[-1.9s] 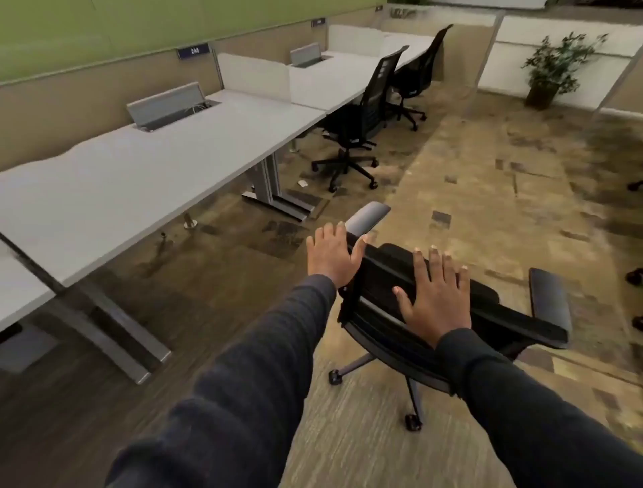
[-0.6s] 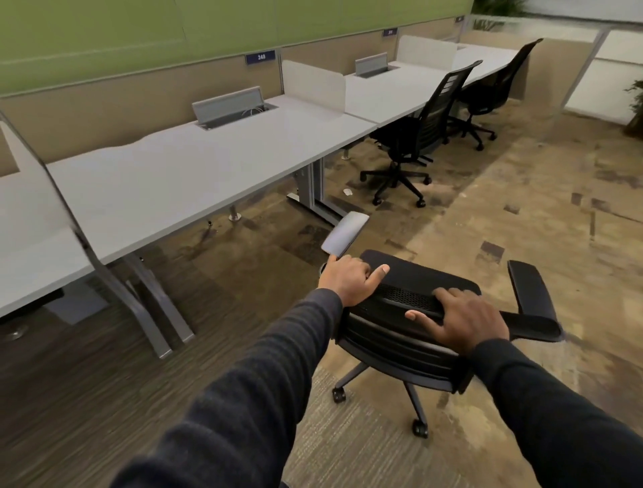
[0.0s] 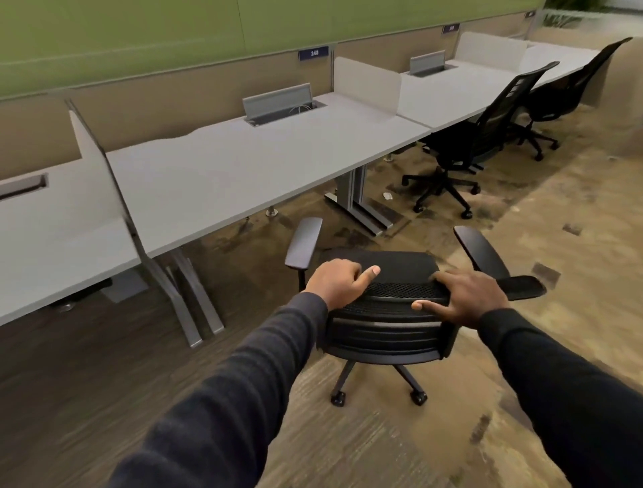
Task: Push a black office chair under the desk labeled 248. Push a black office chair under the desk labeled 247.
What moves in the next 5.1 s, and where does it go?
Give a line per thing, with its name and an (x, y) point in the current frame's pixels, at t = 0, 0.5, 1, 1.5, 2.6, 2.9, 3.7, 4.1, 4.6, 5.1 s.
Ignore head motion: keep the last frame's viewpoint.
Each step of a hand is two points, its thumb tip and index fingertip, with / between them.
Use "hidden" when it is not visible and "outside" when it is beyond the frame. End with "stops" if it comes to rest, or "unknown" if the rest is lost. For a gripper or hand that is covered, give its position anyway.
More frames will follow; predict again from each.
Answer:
black mesh office chair: (390, 312) (336, 293) (299, 282) (275, 269) (276, 247) (226, 277) stops
left hand: (378, 267)/(350, 287) (301, 238)/(280, 260) (248, 218)/(231, 240) (216, 202)/(202, 223) (243, 178)/(231, 196) (248, 207)/(224, 188) outside outside outside unknown
right hand: (414, 303)/(430, 280) (332, 266)/(356, 250) (278, 240)/(304, 227) (247, 218)/(274, 210) (275, 181)/(286, 173) (268, 199)/(277, 173) (8, 441)/(32, 372) outside outside unknown

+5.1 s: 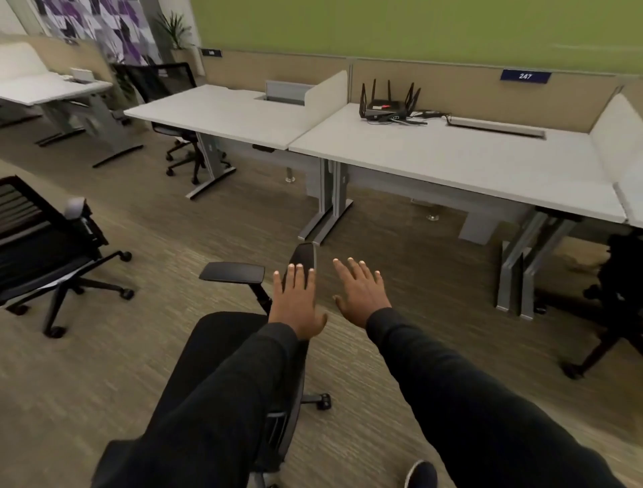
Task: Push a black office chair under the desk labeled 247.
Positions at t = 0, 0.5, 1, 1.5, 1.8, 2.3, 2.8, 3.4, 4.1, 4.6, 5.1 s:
black mesh office chair: (246, 362) (259, 354) (262, 376) (300, 356) (322, 341) (348, 319) (368, 294) (378, 256) (374, 227) (370, 220) (385, 255)
left hand: (329, 310)/(310, 267) (307, 378)/(299, 340) (290, 411)/(291, 367) (319, 395)/(330, 346) (318, 367)/(338, 320) (333, 305)/(346, 274) (354, 262)/(350, 239) (355, 211)/(355, 208) (350, 177)/(353, 163) (348, 168)/(351, 154) (326, 166)/(332, 143)
right hand: (335, 297)/(338, 259) (313, 363)/(297, 320) (311, 364)/(302, 339) (342, 365)/(344, 332) (354, 344)/(353, 317) (382, 301)/(388, 272) (406, 280)/(410, 240) (394, 232)/(408, 199) (379, 193)/(398, 168) (374, 184)/(392, 161) (339, 172)/(355, 151)

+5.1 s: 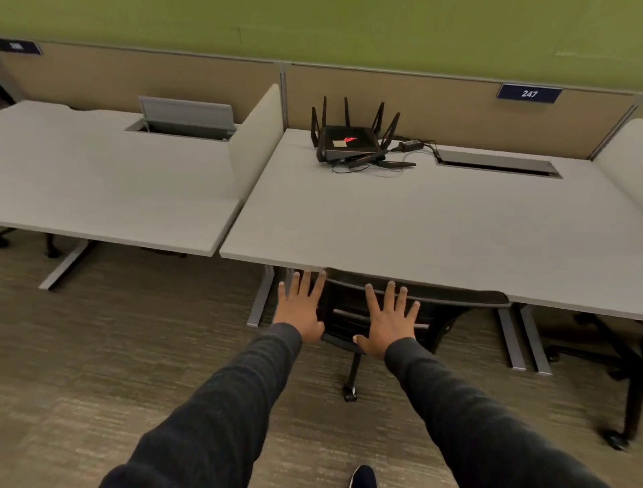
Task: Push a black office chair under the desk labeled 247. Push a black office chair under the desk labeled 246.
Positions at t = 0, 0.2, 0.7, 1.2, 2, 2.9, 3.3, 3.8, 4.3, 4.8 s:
left hand: (322, 321)/(320, 270) (253, 336)/(245, 283) (31, 405)/outside outside outside outside unknown
right hand: (353, 335)/(372, 283) (273, 351)/(293, 297) (64, 404)/(75, 337) outside outside outside outside outside outside outside

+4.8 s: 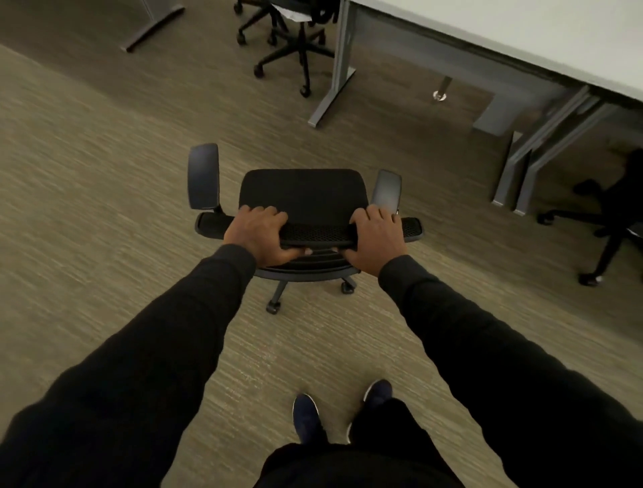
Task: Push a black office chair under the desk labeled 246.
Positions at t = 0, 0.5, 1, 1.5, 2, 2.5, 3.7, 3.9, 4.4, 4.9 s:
black mesh office chair: (306, 231) (358, 200) (388, 167) (395, 133) (397, 128) (405, 126) (428, 137) (426, 139) (425, 143) (416, 133)
left hand: (310, 250)/(281, 226) (376, 160)/(349, 149) (421, 95)/(391, 103) (417, 33)/(390, 47) outside/(369, 1) outside (441, 4)/(432, 14) (436, 6)/(425, 15) (443, 11)/(423, 18) (565, 26)/(536, 27)
right hand: (340, 248)/(355, 225) (387, 176)/(409, 160) (428, 112)/(444, 114) (418, 51)/(437, 59) (470, 34)/(481, 63) (499, 35)/(501, 37) (543, 43)/(542, 49) (539, 44)/(538, 49) (543, 40)/(539, 55) (598, 48)/(610, 66)

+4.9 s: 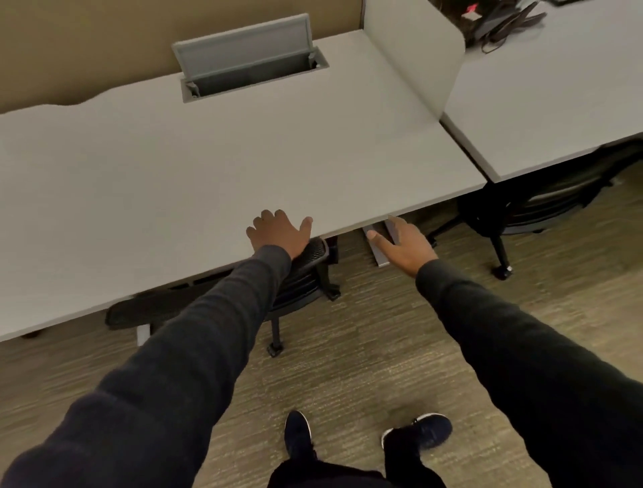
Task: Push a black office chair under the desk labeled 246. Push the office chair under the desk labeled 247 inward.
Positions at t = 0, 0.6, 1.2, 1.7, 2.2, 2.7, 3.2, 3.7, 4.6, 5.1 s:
black mesh office chair: (548, 201) (548, 201) (548, 201) (548, 201) (593, 182) (584, 186) (609, 190) (630, 180) (632, 170) (497, 208)
left hand: (309, 219)/(278, 220) (579, 187)/(524, 191) outside/(633, 138) outside/(638, 125) outside/(606, 138) (642, 116)/(608, 138) outside outside outside outside
right hand: (368, 233)/(391, 220) (639, 202)/outside outside outside outside outside outside outside outside outside

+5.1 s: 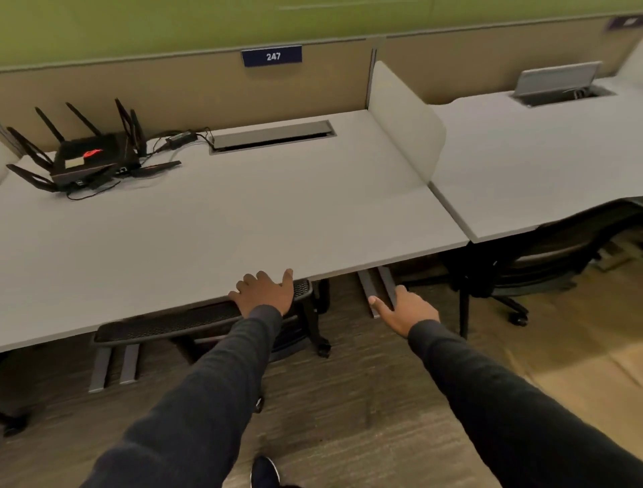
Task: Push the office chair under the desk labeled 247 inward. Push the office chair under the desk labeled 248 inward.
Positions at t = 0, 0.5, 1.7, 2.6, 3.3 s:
black mesh office chair: (537, 257) (537, 257) (542, 257) (543, 264) (582, 261)
left hand: (289, 274)/(260, 282) (467, 258)/(428, 255) (613, 205)/(579, 205) (632, 207)/(625, 212) outside
right hand: (371, 296)/(396, 291) (526, 265)/(545, 266) outside outside outside

